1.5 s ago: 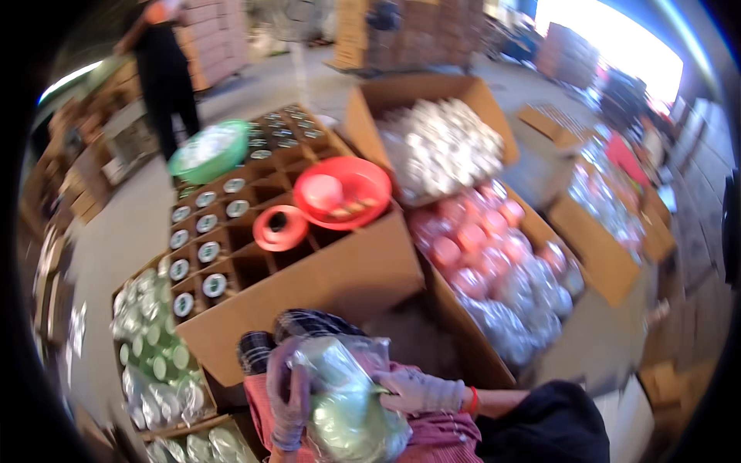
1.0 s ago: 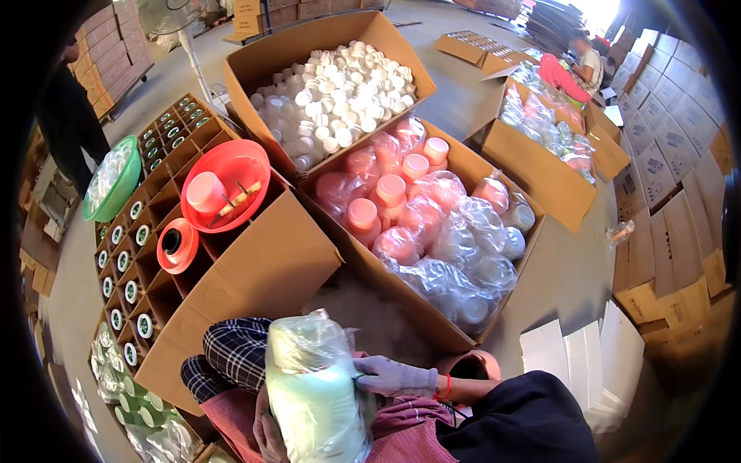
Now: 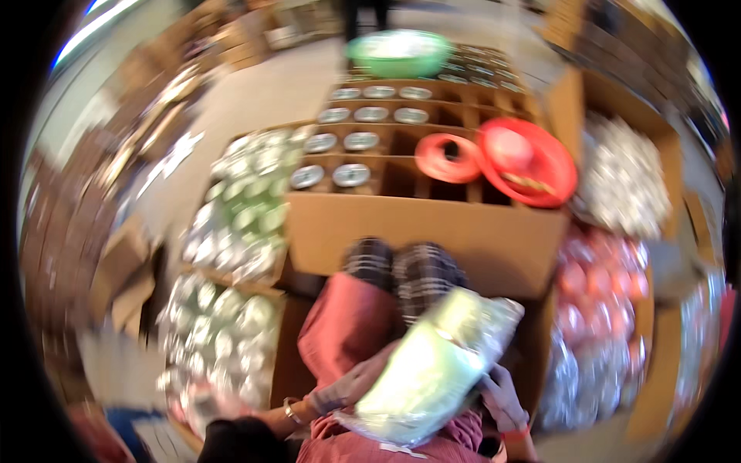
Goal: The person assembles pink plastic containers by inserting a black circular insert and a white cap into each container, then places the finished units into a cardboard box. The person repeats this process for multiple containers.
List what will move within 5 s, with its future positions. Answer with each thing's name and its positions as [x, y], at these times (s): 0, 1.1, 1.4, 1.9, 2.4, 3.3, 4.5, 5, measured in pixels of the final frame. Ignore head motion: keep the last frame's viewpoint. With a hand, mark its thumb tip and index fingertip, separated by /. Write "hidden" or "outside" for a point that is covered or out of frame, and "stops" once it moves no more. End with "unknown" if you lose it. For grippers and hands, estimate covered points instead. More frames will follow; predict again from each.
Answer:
green thermos in a plastic bag: [434, 368] [644, 310] [635, 294] [637, 333] [641, 315] stops
pink thermos body with handle: [563, 285] [563, 285] [563, 285] [563, 285] [563, 279] [448, 263] [414, 367] [388, 375]
pink cup lid: [575, 275] [575, 275] [575, 275] [575, 275] [573, 266] [498, 371] [450, 304] [417, 325]
left hand: [388, 371]/[407, 349] [412, 294]/[417, 281] [403, 280]/[413, 287] [399, 276]/[411, 292] [416, 278]/[432, 293] [363, 244]/[390, 215] [385, 352]/[396, 335] [401, 322]/[402, 305]
right hand: [473, 375]/[463, 361] [630, 327]/[638, 327] [626, 321]/[631, 325] [611, 345]/[612, 347] [560, 281]/[579, 255] [493, 382]/[496, 385] [488, 350]/[479, 260] [444, 376]/[427, 279]

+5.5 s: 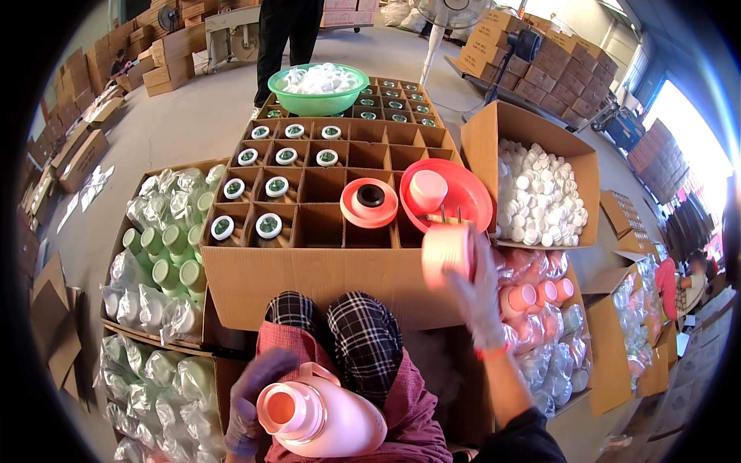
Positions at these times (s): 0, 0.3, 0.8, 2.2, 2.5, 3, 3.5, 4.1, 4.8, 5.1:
pink thermos body with handle: [330, 419] [330, 413] [329, 411] [264, 285] [268, 272] [264, 276] [271, 275] [272, 280] [264, 288] [265, 288]
pink cup lid: [448, 256] [473, 180] [463, 192] stops
small knife with wooden handle: [446, 219] [446, 219] [449, 221] [463, 185] [377, 289] [358, 311] [407, 294] [389, 352] [370, 406] [363, 421]
left hand: [238, 393]/[278, 351] [270, 396]/[275, 358] [305, 416]/[298, 358] [287, 348]/[251, 278] [298, 325]/[268, 262] [322, 330]/[315, 270] [335, 329]/[340, 276] [345, 334]/[347, 293] [328, 350]/[325, 327] [317, 353]/[312, 328]
right hand: [441, 273]/[466, 231] [467, 190]/[483, 165] [454, 232]/[453, 219] [458, 179]/[454, 170] [386, 313]/[372, 272] [376, 318]/[370, 303] [390, 300]/[389, 289] [379, 328]/[387, 328] [346, 377]/[339, 395] [332, 386]/[324, 404]

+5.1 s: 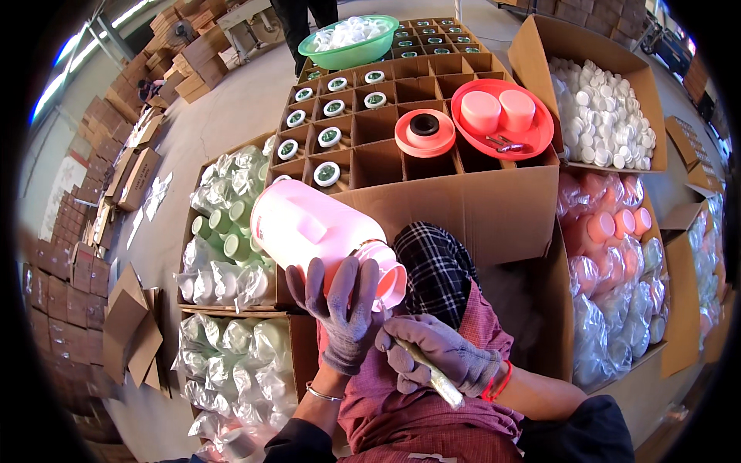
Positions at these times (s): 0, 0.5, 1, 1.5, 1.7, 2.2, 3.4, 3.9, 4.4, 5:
pink thermos body with handle: [321, 234] [320, 240] [336, 225] [342, 216] [418, 237] [408, 347] [408, 347] [408, 347] [405, 348] [400, 344]
pink screw base with black insert: hidden hidden hidden [406, 174] [456, 168] [403, 309] [351, 236] [375, 235] [428, 125] [422, 119]
silver glass vacuum liner: [326, 175] [326, 175] [326, 175] [326, 175] [326, 175] [326, 175] [326, 175] [326, 175] [326, 175] [299, 161]
small knife with wooden handle: [426, 367] [385, 408] [400, 352] [518, 134] stops
left hand: [376, 292]/[367, 265] [369, 318]/[334, 296] [368, 279]/[301, 247] [264, 279]/[278, 241] [347, 321]/[345, 287] [291, 304]/[318, 282] [327, 249]/[352, 239] [397, 278]/[395, 246] [386, 316]/[401, 290] [279, 210]/[306, 197]
right hand: [389, 326]/[381, 347] [369, 339]/[350, 350] [388, 324]/[374, 335] [478, 144]/[476, 122] [470, 213]/[466, 181] [460, 290]/[456, 266] [389, 234]/[377, 194] [371, 245]/[351, 217] [403, 121]/[414, 105] [317, 155]/[292, 128]

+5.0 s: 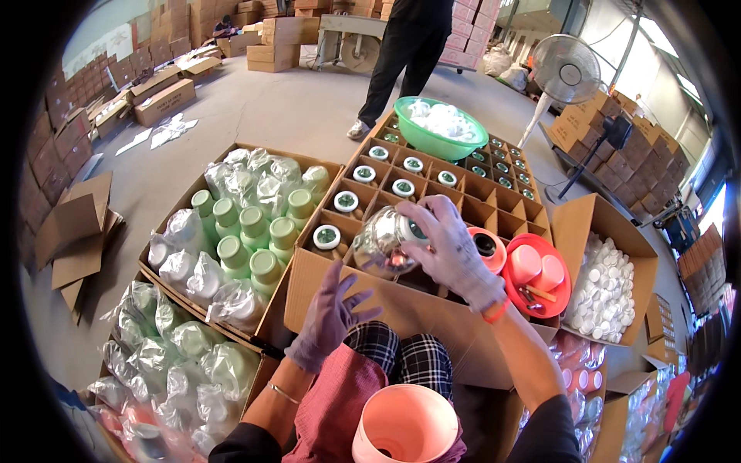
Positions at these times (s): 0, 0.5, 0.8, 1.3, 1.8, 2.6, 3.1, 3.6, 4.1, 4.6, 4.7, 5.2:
pink thermos body with handle: [405, 431] [405, 431] [405, 431] [391, 441] [345, 451] [329, 438] [375, 406] [415, 438] stops
pink screw base with black insert: [483, 248] [483, 248] [483, 248] [483, 248] [483, 248] [483, 248] [483, 248] [480, 252] [441, 285] [433, 345] [403, 335] [421, 330]
silver glass vacuum liner: [388, 242] [421, 345] [412, 398] [382, 417] [369, 417] [343, 415] [385, 419] [419, 419] stops
left hand: [334, 271]/[356, 266] [360, 300]/[395, 292] [400, 403]/[410, 347] [368, 435]/[395, 396] [308, 432]/[292, 399] [308, 408]/[294, 380] [330, 376]/[326, 338] [414, 423]/[399, 409] [439, 291]/[464, 284] [434, 393]/[454, 345] [397, 349]/[419, 324] [423, 384]/[425, 329]
right hand: [408, 248]/[404, 211] [463, 431]/[463, 351] [471, 448]/[467, 403] outside/[437, 439] outside/[411, 419] outside/[360, 406] [403, 449]/[430, 398] [483, 265]/[483, 244] [454, 299]/[466, 274] [454, 346]/[439, 320] [445, 354]/[447, 321] [452, 371]/[451, 331]

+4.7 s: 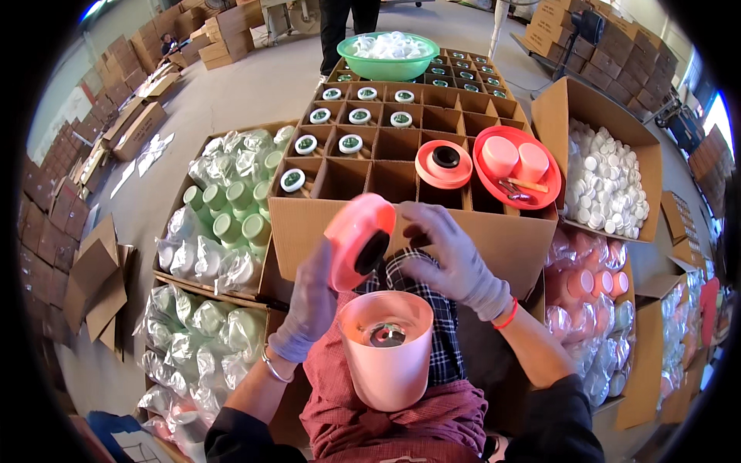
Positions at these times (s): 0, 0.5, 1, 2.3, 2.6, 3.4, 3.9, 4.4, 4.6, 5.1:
pink thermos body with handle: [387, 359] [387, 359] [387, 359] [392, 376] [427, 397] [442, 352] [442, 321] [425, 321] [420, 292] [348, 289]
pink screw base with black insert: [360, 242] [377, 233] [374, 290] [404, 340] [487, 384] [499, 341] [507, 324] [481, 304] [474, 288] [384, 274]
left hand: [333, 248]/[366, 225] [363, 280]/[363, 225] [371, 330]/[377, 281] [360, 322]/[368, 295] [394, 364]/[397, 355] [404, 322]/[416, 305] [423, 329]/[429, 308] [371, 286]/[385, 276] [357, 272]/[363, 258] [295, 263]/[303, 258]
right hand: [403, 252]/[396, 216] [408, 268]/[408, 228] [440, 299]/[434, 303] [438, 370]/[426, 326] [488, 385]/[491, 351] [486, 322]/[490, 290] [492, 283]/[475, 271] [473, 288]/[466, 254] [483, 250]/[473, 224] [517, 209]/[508, 192]

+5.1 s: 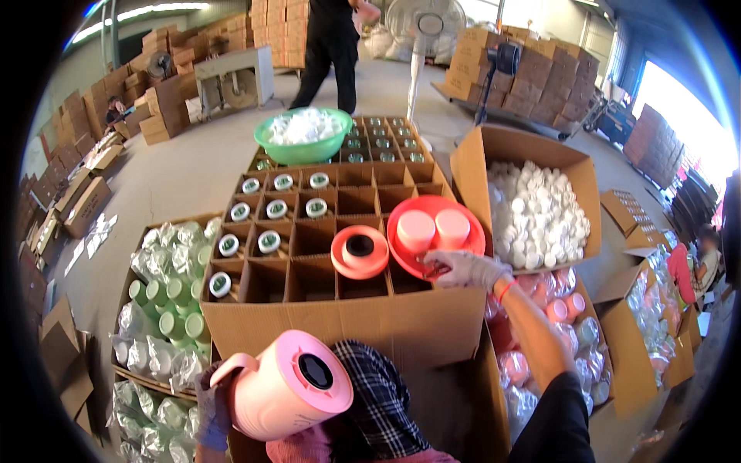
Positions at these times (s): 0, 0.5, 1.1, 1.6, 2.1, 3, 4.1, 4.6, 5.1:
pink thermos body with handle: [281, 391] [281, 387] [269, 393] [269, 396] [284, 389] [279, 321] [215, 334] [273, 326] [269, 345]
pink screw base with black insert: [314, 372] [313, 370] [307, 380] [309, 383] [336, 377] hidden hidden hidden hidden
silver glass vacuum liner: hidden hidden hidden hidden hidden [320, 336] [252, 347] [317, 330] hidden
red-handled two-prong wrench: [434, 269] [430, 268] [338, 381] [334, 384] [359, 360] [439, 264] stops
white stopper cap: hidden hidden hidden hidden hidden hidden [536, 250] [435, 316] hidden
left hand: [230, 371]/[237, 366] [250, 372]/[248, 366] [258, 353]/[273, 348] [259, 356]/[274, 353] [245, 388]/[240, 368] [264, 366]/[276, 355] [228, 377]/[232, 367] [258, 373]/[270, 361] [268, 390]/[274, 374]
right hand: [437, 279]/[426, 264] [418, 273]/[407, 265] [339, 391]/[324, 393] [333, 392]/[322, 393] [340, 346]/[345, 363] [399, 233]/[404, 197] [519, 247]/[525, 239] [434, 323]/[450, 292] [316, 365]/[315, 332]

